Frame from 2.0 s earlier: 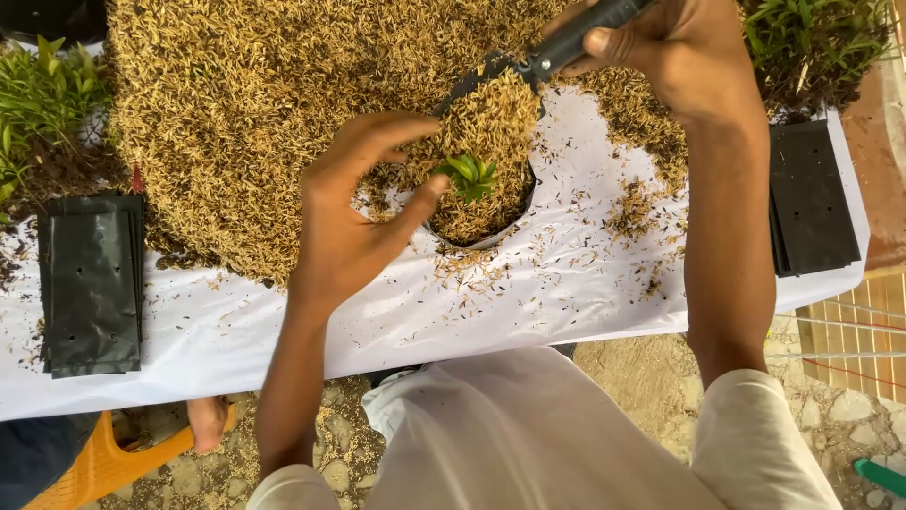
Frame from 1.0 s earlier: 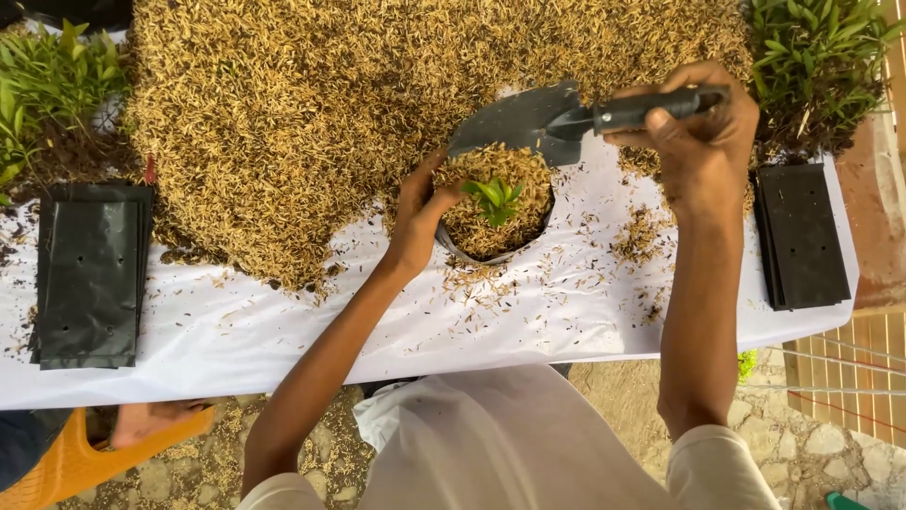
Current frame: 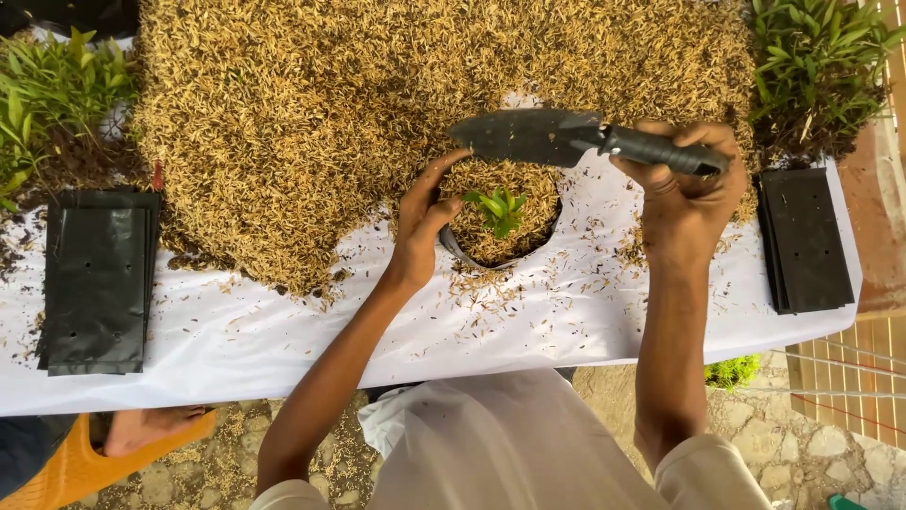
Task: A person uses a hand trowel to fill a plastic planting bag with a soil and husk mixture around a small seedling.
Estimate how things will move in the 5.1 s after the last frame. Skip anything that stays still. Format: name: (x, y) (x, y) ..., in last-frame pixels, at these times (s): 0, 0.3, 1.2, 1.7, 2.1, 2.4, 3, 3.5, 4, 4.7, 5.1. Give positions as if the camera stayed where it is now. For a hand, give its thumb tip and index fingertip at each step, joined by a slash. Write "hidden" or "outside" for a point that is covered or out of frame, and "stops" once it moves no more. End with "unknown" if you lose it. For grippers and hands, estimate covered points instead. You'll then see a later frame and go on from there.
black hand trowel: (580, 139) (564, 146) (620, 115) (600, 92) (541, 75) (503, 90) (485, 107) (478, 116) (465, 134) (554, 116) (540, 105)
left hand: (457, 203)/(466, 151) (454, 145)/(467, 146) (458, 150)/(490, 115) (489, 180)/(505, 144) (463, 172)/(496, 143) (438, 169)/(482, 145) (451, 135)/(479, 120) (426, 149)/(472, 122) (414, 175)/(446, 191) (426, 158)/(478, 140) (435, 157)/(474, 133)
right hand: (648, 158)/(679, 138) (628, 169)/(659, 158) (565, 119)/(549, 112) (556, 97)/(519, 109) (501, 99)/(486, 108) (461, 106)/(457, 90) (455, 114)/(439, 137) (460, 128)/(431, 142) (454, 149)/(429, 173) (493, 152)/(491, 129) (506, 130)/(496, 124)

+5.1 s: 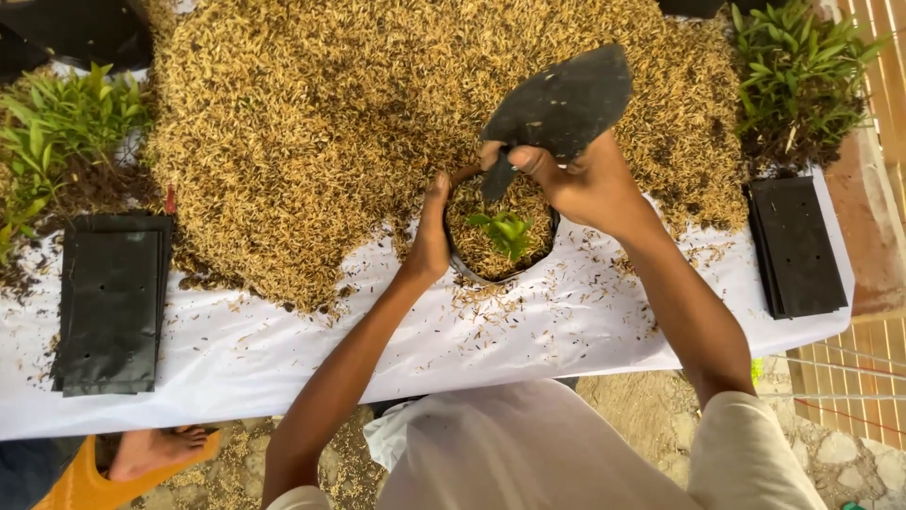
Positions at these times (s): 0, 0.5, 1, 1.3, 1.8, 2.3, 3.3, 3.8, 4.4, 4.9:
black hand trowel: (541, 125) (587, 123) (646, 156) (614, 216) (624, 221) (600, 229) (519, 260) (504, 270) (575, 221) (573, 219)
left hand: (442, 173)/(478, 150) (454, 179)/(490, 157) (469, 191)/(498, 157) (501, 249)/(500, 158) (506, 230)/(500, 159) (508, 228)/(501, 160) (498, 222)/(501, 162) (495, 225)/(508, 165) (497, 232)/(499, 162) (483, 225)/(494, 161)
right hand: (509, 148)/(500, 143) (535, 137)/(526, 137) (602, 177)/(562, 162) (574, 218)/(550, 205) (586, 215)/(559, 212) (561, 218)/(543, 224) (528, 270)/(495, 238) (506, 273)/(475, 251) (549, 235)/(515, 237) (545, 235)/(513, 238)

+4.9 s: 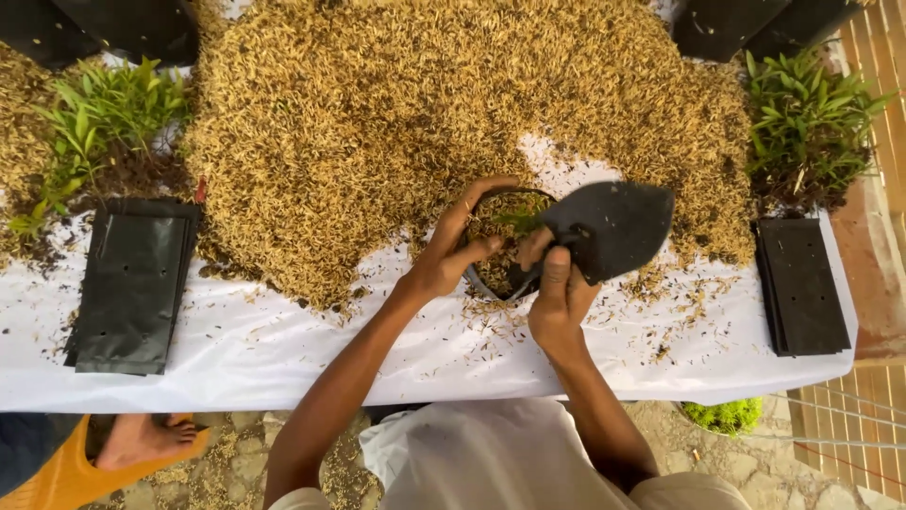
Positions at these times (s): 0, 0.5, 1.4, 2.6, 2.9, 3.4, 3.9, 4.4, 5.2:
black hand trowel: (587, 235) (520, 300) (619, 141) (528, 177) (515, 172) (524, 153) (576, 157) (631, 187) (609, 270)
left hand: (499, 237)/(513, 177) (492, 245)/(510, 185) (501, 236)/(516, 189) (478, 231)/(494, 193) (469, 220)/(487, 180) (456, 202)/(481, 175) (491, 200)/(517, 177) (515, 250)/(516, 182) (515, 250)/(516, 185)
right hand: (561, 249)/(529, 251) (514, 288)/(486, 282) (602, 156)/(568, 146) (483, 215)/(470, 194) (482, 207)/(462, 208) (501, 177)/(499, 159) (547, 173)/(552, 175) (572, 200)/(559, 201) (566, 258)/(540, 252)

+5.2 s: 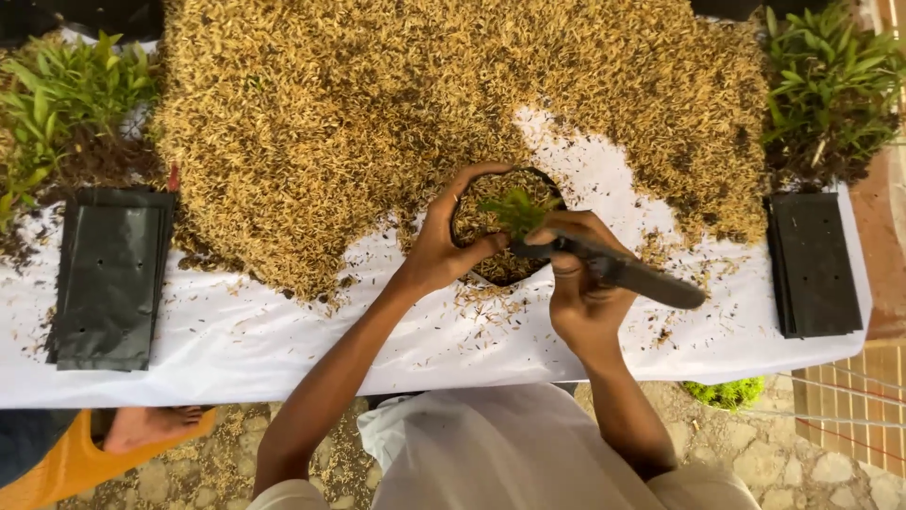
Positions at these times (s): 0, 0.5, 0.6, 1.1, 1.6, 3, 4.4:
black hand trowel: (606, 264) (549, 287) (547, 298) (482, 279) (483, 204) (577, 137) (639, 87)
left hand: (507, 238)/(507, 166) (490, 232)/(499, 156) (463, 198)/(497, 153) (438, 196)/(492, 159) (438, 189)/(484, 187) (490, 215)/(501, 166) (456, 175)/(504, 163)
right hand: (558, 253)/(531, 243) (513, 254)/(490, 264) (510, 255)/(487, 263) (462, 236)/(440, 241) (469, 218)/(459, 200) (536, 155)/(542, 138) (588, 137)/(593, 80)

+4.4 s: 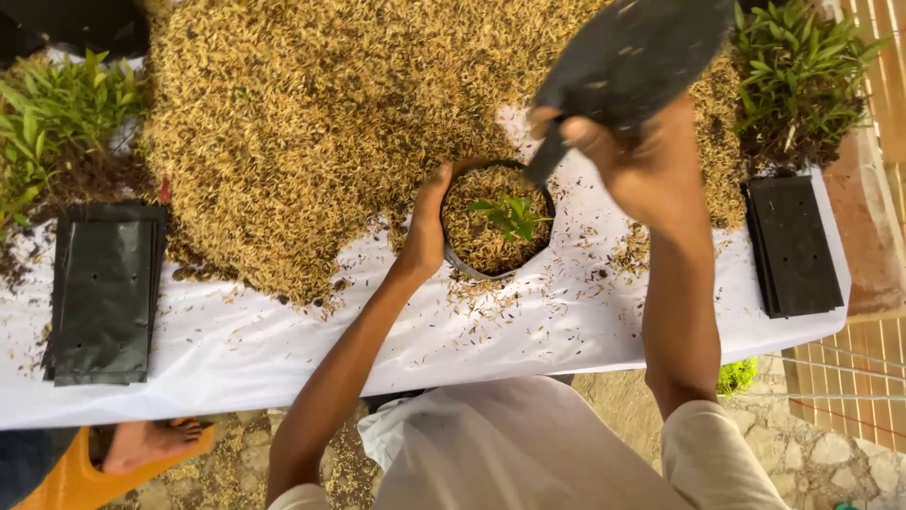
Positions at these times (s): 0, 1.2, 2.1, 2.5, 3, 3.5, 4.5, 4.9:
black hand trowel: (606, 78) (583, 126) (564, 172) (560, 178) (610, 156) (497, 102) (566, 159) (572, 156)
left hand: (441, 172)/(488, 159) (446, 175)/(487, 156) (427, 178)/(469, 155) (436, 176)/(460, 146) (479, 186)/(480, 155) (453, 196)/(473, 161) (447, 181)/(464, 152) (459, 178)/(465, 186)
right hand: (562, 127)/(564, 74) (603, 156)/(608, 155) (602, 198)/(608, 162) (591, 208)/(598, 168) (636, 186)/(647, 150) (515, 115)/(519, 119) (588, 182)/(591, 168) (593, 189)/(596, 174)

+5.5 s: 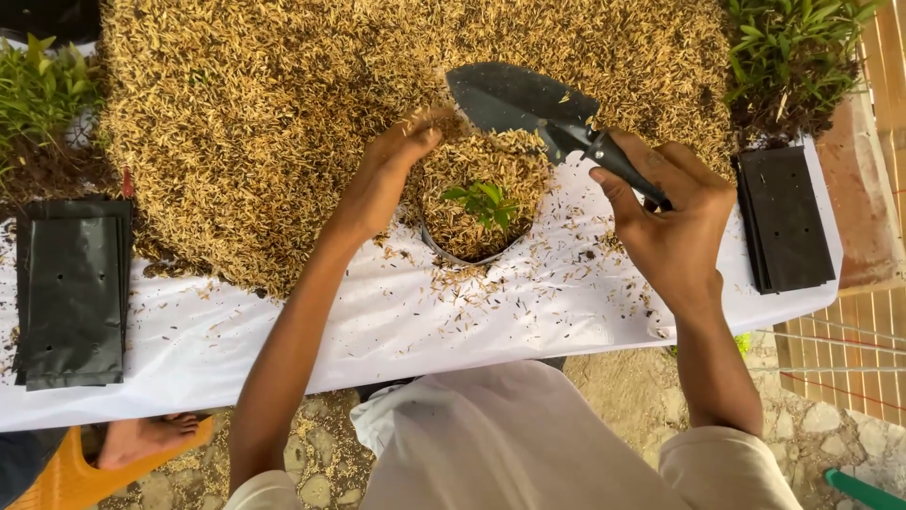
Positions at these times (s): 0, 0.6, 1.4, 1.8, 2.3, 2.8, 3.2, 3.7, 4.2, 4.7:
black hand trowel: (563, 127) (516, 91) (527, 58) (467, 63) (449, 90) (527, 75) (583, 128) (622, 171) (635, 168) (629, 81)
left hand: (441, 164)/(454, 156) (471, 115)/(476, 82) (414, 133)/(466, 124) (409, 138)/(427, 120) (405, 149)/(442, 123) (472, 179)/(475, 148) (485, 190)/(474, 138) (493, 219)/(492, 130) (489, 216)/(487, 135) (486, 217)/(486, 144)
right hand: (594, 166)/(608, 133) (553, 143)/(544, 118) (481, 81)/(489, 76) (449, 99)/(448, 101) (420, 122)/(418, 107) (504, 100)/(501, 121) (553, 152)/(552, 122) (568, 175)/(558, 173) (547, 196)/(522, 193) (563, 114)/(549, 116)

